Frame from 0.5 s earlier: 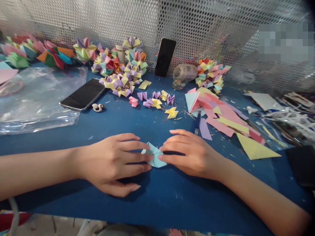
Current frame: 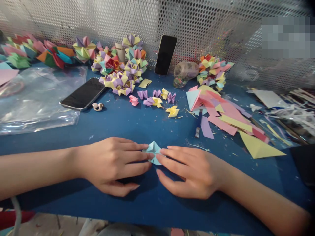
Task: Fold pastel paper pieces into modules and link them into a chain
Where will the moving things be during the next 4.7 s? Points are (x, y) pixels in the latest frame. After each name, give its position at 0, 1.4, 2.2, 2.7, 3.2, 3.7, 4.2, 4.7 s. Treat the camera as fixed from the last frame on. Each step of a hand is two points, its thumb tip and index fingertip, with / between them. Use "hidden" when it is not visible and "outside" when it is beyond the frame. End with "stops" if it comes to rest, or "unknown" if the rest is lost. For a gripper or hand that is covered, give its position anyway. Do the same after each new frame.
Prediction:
light blue paper module: (154, 153) (153, 153) (153, 152) (154, 153) (156, 148) (163, 105) (162, 109) (164, 112)
left hand: (136, 184)/(152, 169) (135, 187)/(153, 170) (136, 188)/(155, 168) (136, 190)/(156, 170) (143, 167)/(161, 161) (161, 105)/(161, 100) (165, 109)/(163, 104) (166, 112)/(166, 107)
right hand: (167, 175)/(161, 173) (162, 158)/(159, 158) (158, 153)/(164, 149) (164, 154)/(163, 149) (169, 150)/(162, 150) (173, 102)/(168, 108) (172, 111)/(167, 109) (173, 112)/(173, 115)

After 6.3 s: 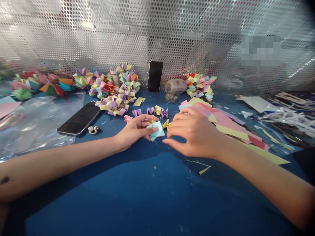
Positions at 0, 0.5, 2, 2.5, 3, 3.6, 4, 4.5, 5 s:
light blue paper module: (157, 130) (158, 144) (157, 134) (156, 131) (155, 132) (161, 120) (160, 122) (159, 124) (159, 125)
left hand: (159, 129)/(159, 120) (163, 144)/(166, 125) (161, 135)/(163, 127) (158, 132)/(163, 125) (158, 132)/(162, 124) (159, 130)/(152, 117) (159, 131)/(155, 124) (159, 133)/(156, 126) (158, 133)/(157, 127)
right hand: (166, 138)/(170, 137) (171, 135)/(166, 139) (165, 138)/(162, 129) (165, 135)/(160, 132) (163, 136)/(158, 132) (168, 127)/(166, 122) (167, 128)/(164, 125) (165, 130)/(163, 126) (164, 131)/(162, 126)

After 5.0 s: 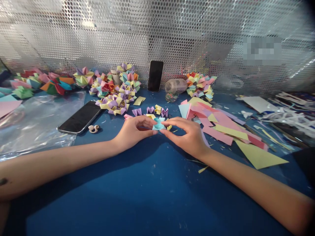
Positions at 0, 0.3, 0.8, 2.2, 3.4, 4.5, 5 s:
light blue paper module: (159, 124) (159, 126) (158, 128) (157, 129) (158, 130) (160, 130) (162, 126)
right hand: (164, 130)/(162, 126) (163, 131)/(160, 125) (162, 130)/(160, 128) (162, 132)/(158, 130) (160, 136)/(161, 127) (162, 134)/(164, 124) (165, 130)/(169, 118)

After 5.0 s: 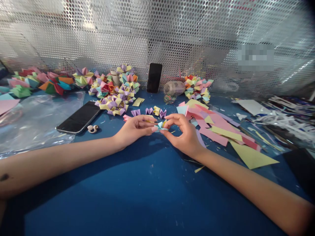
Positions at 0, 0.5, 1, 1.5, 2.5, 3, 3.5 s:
light blue paper module: (160, 127) (159, 125) (159, 128) (158, 132) (158, 134) (157, 128) (170, 126)
left hand: (158, 130)/(156, 122) (157, 131)/(150, 126) (157, 133)/(150, 127) (158, 130)/(156, 131) (160, 134)/(158, 135) (159, 135)/(156, 130) (162, 138)/(158, 127)
right hand: (163, 131)/(167, 119) (160, 131)/(165, 116) (159, 133)/(162, 122) (160, 134)/(163, 120) (159, 134)/(164, 127) (159, 131)/(170, 127) (175, 129)/(179, 125)

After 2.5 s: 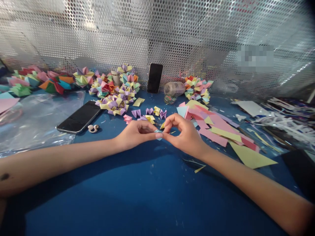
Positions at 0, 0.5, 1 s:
light blue paper module: (158, 134) (157, 129) (170, 127)
left hand: (161, 135)/(158, 136) (160, 135)/(157, 131) (162, 138)/(158, 127)
right hand: (159, 135)/(165, 127) (160, 131)/(170, 127) (176, 129)/(179, 125)

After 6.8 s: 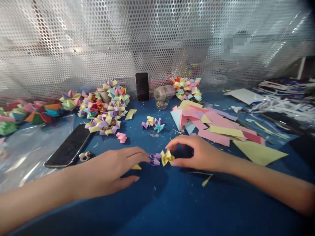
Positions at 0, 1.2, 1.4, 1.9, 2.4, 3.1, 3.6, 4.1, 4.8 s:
light blue paper module: (159, 128) (159, 128) (159, 128) (159, 128) (159, 128) (159, 128) (159, 128) (158, 125) (166, 114)
purple paper module: hidden (122, 161) (121, 164) (109, 164) stops
purple paper module: (145, 125) (177, 154) (171, 155) (151, 160) stops
purple paper module: (157, 122) (157, 122) (157, 122) (157, 122) (158, 121) (164, 117) (164, 145) stops
yellow paper module: (136, 167) (135, 162) (136, 163) (119, 166) stops
yellow paper module: (167, 157) (140, 162) stops
yellow paper module: (151, 121) (183, 151) (177, 151) (160, 154) stops
left hand: (137, 175)/(152, 163) (125, 164)/(134, 147) (131, 177)/(141, 149) (119, 172)/(128, 154) (120, 175)/(124, 146) (112, 180)/(114, 150) (112, 177)/(115, 157) stops
right hand: (175, 161)/(169, 149) (183, 160)/(177, 154) (173, 162)/(167, 155) (155, 169)/(146, 151) (155, 118)/(155, 117) (162, 117)/(158, 111) (164, 147)/(157, 141) (161, 125)/(159, 119) (148, 119)/(145, 114)

